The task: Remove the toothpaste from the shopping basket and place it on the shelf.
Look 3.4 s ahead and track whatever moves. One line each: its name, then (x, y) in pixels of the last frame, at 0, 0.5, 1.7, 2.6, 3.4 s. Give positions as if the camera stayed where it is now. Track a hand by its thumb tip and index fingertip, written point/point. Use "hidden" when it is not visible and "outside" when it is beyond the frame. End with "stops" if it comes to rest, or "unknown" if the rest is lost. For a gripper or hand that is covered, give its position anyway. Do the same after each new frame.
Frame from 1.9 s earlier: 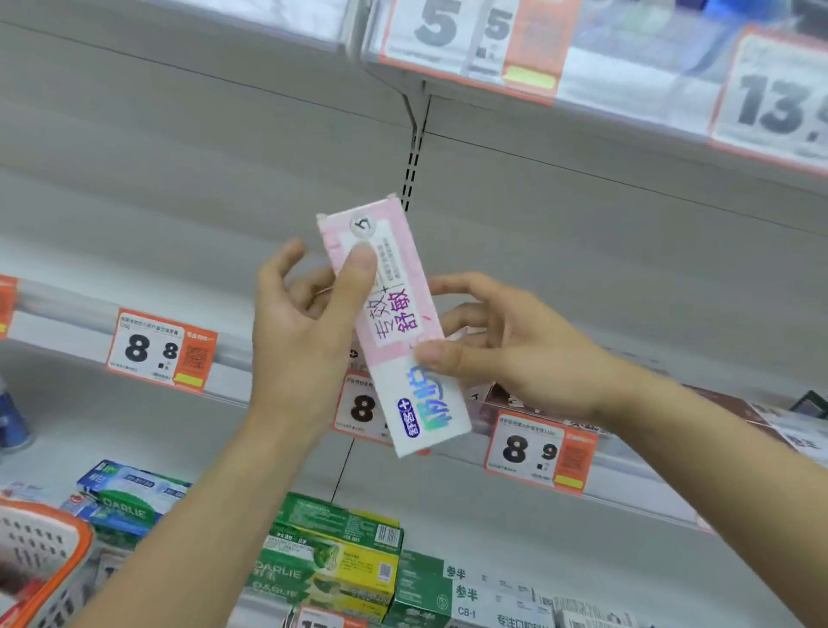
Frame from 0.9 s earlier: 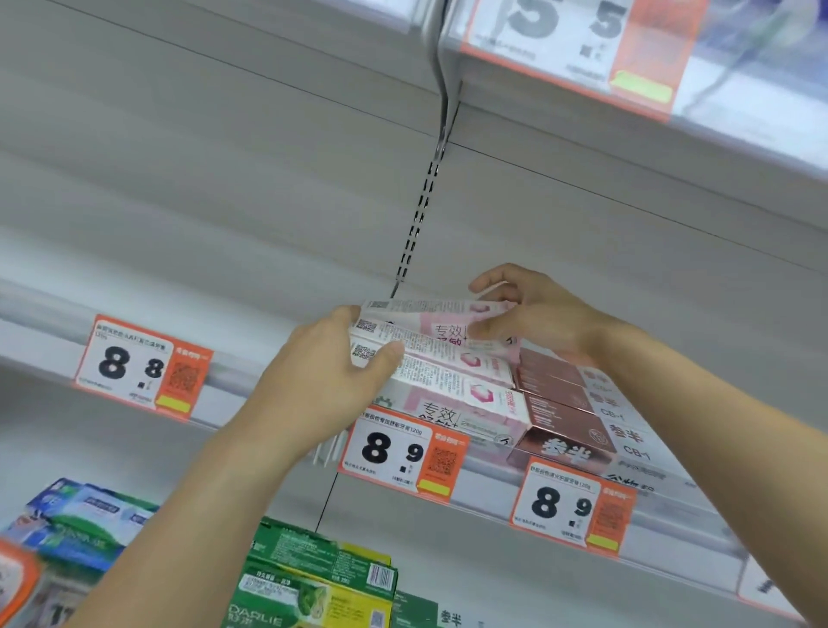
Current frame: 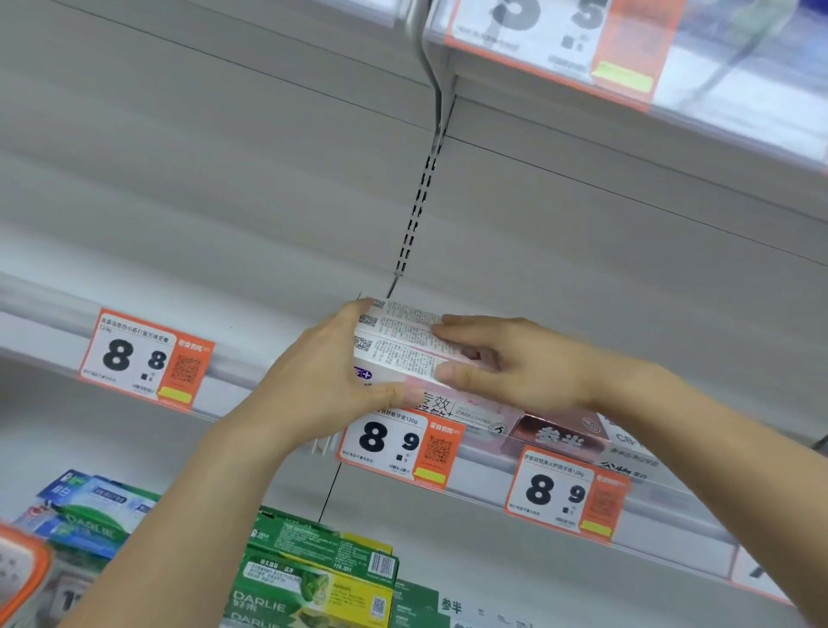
left hand: (428, 394)/(375, 286) (462, 387)/(444, 351) outside outside outside
right hand: (437, 369)/(431, 321) (528, 429)/(524, 400) outside outside outside

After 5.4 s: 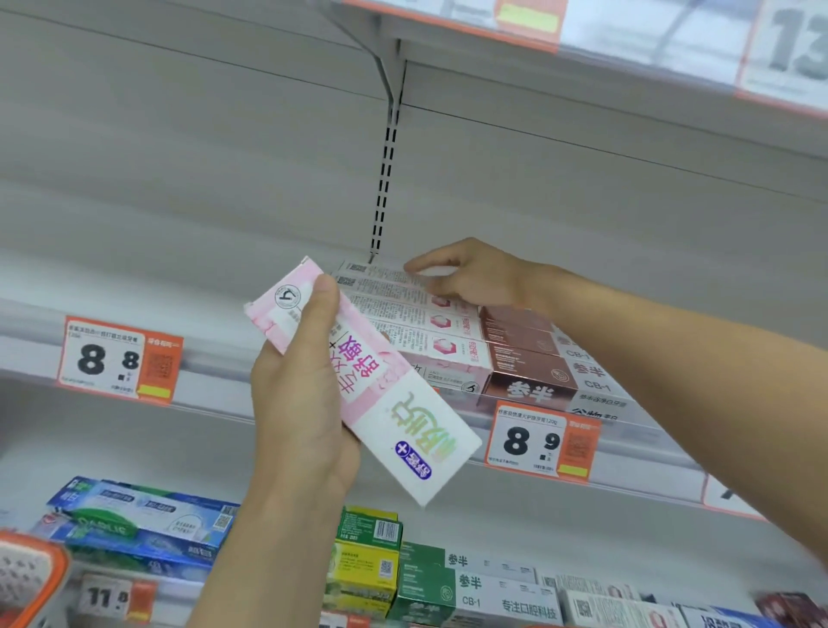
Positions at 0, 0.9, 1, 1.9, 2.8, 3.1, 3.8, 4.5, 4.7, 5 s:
pink and white toothpaste box: (365, 378) (430, 306) (424, 281) (410, 259) (418, 260) stops
left hand: (331, 272)/(333, 292) (425, 319)/(415, 250) (401, 303)/(368, 238) (359, 285)/(369, 283) (389, 276)/(384, 255) outside outside outside outside outside
right hand: (427, 282)/(406, 272) (470, 301)/(445, 198) (479, 294)/(460, 219) (460, 297)/(455, 261) (583, 308)/(586, 283) outside outside outside outside outside

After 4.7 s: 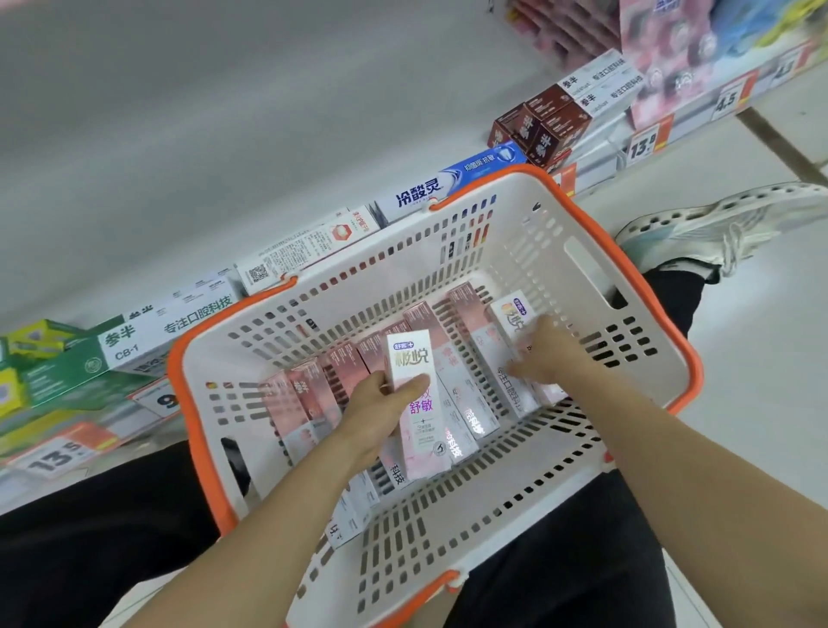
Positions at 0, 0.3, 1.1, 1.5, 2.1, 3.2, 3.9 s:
pink and white toothpaste box: (529, 344) (522, 336) (226, 450) (110, 458) hidden hidden hidden
pink and white toothpaste box: (419, 404) (383, 408) (97, 537) outside hidden outside outside
left hand: (426, 380)/(420, 374) (395, 374)/(391, 365) (196, 509)/(197, 420) (24, 534)/(57, 420) unknown
right hand: (509, 374)/(541, 326) (503, 355)/(519, 349) (234, 524)/(222, 384) (75, 542)/(88, 435) unknown

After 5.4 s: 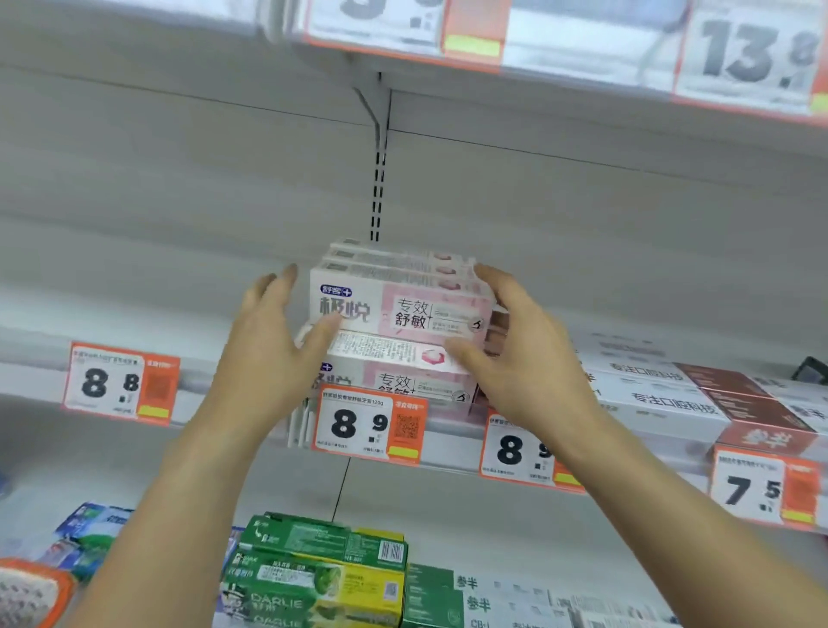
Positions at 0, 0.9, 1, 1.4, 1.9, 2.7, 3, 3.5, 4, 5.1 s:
pink and white toothpaste box: hidden hidden hidden outside outside outside outside (785, 548) (390, 284) (387, 319)
left hand: (337, 316)/(293, 264) (342, 300)/(294, 243) (335, 280)/(271, 231) outside outside outside outside (750, 464)/(653, 401) (330, 280)/(331, 278) (318, 340)/(325, 326)
right hand: (448, 337)/(472, 260) (476, 317)/(497, 255) (561, 342)/(568, 310) outside outside outside outside outside (510, 322)/(510, 258) (460, 360)/(463, 277)

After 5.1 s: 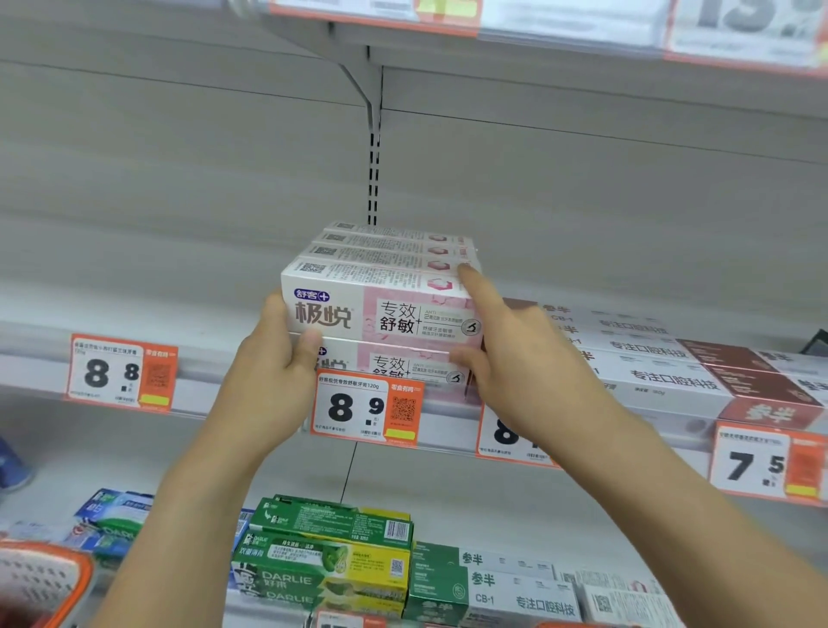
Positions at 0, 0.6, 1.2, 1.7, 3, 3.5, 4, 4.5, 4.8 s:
pink and white toothpaste box: (383, 303) (366, 309) stops
brown and white CB-1 toothpaste box: outside outside outside outside outside outside outside (562, 288) (576, 292)
brown and white CB-1 toothpaste box: hidden hidden outside outside outside outside outside (761, 481) (715, 473)
left hand: (311, 326)/(318, 311) (513, 488)/(499, 487) outside outside outside outside outside/(785, 428) (647, 365)/(622, 388) (621, 364)/(601, 385)
right hand: (454, 342)/(455, 257) (626, 543)/(614, 523) outside outside outside outside outside (573, 310)/(558, 279) (577, 294)/(562, 284)

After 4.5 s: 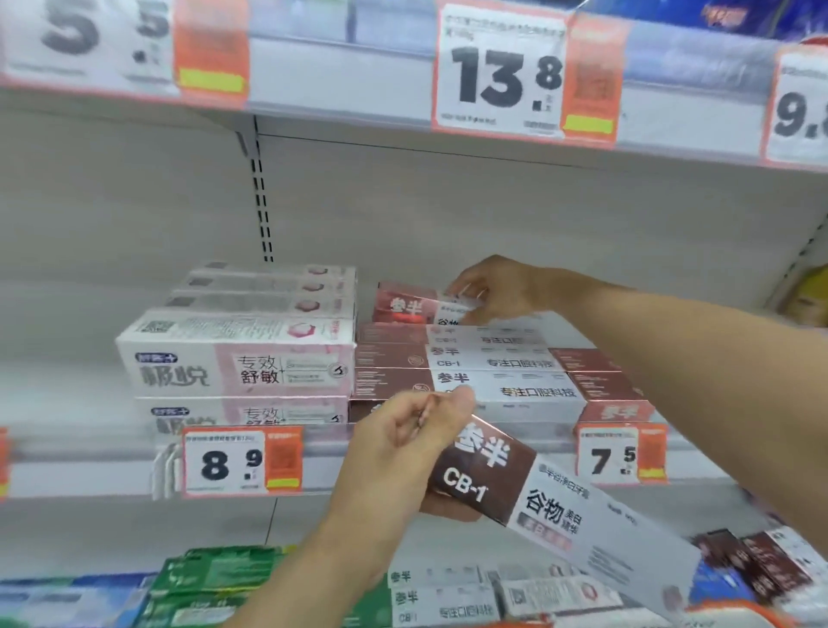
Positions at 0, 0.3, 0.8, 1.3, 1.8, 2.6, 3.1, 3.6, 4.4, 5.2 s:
brown and white CB-1 toothpaste box: (556, 508) (526, 502) (528, 493) (540, 467) (530, 333) (453, 300) (447, 298) (446, 298) hidden hidden
left hand: (477, 401)/(475, 415) (459, 400)/(458, 413) (464, 395)/(458, 403) (447, 372)/(454, 383) (486, 399)/(432, 341) (483, 456)/(480, 394) (484, 453)/(480, 396) (482, 451)/(480, 397) outside outside
right hand: (462, 326)/(450, 295) (464, 310)/(453, 300) (485, 327)/(480, 306) (509, 317)/(498, 300) (578, 348)/(547, 296) (509, 328)/(500, 280) (497, 326)/(508, 269) (508, 321)/(535, 254) outside outside

